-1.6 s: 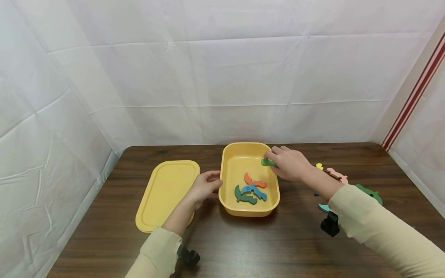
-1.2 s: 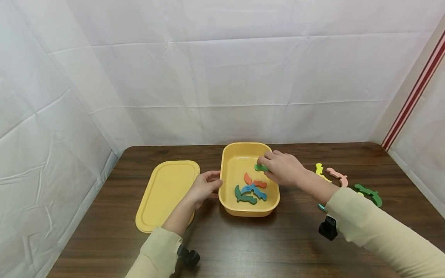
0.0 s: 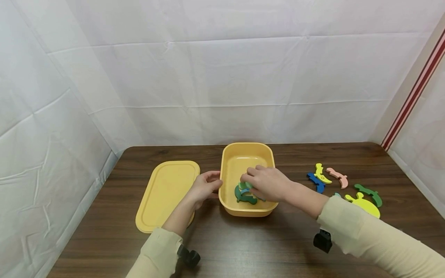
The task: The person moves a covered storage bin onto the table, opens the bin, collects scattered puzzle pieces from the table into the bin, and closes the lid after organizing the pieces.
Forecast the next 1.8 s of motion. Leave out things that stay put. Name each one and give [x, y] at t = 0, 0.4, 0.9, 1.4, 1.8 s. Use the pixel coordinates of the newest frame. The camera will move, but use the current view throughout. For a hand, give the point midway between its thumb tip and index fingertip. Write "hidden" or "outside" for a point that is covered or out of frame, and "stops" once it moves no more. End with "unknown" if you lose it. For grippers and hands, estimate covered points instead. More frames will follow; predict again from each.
light green puzzle piece: [245, 185] [245, 189] [252, 206] stops

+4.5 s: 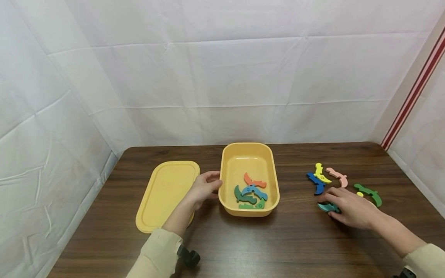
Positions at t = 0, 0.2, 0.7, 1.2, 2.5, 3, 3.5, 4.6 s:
teal puzzle piece: [328, 207] [327, 206] [325, 205] [324, 205] [322, 197] [318, 186] [303, 183] hidden
right hand: [313, 204] [313, 203] [312, 203] [311, 204] [310, 196] [308, 186] [295, 183] unknown

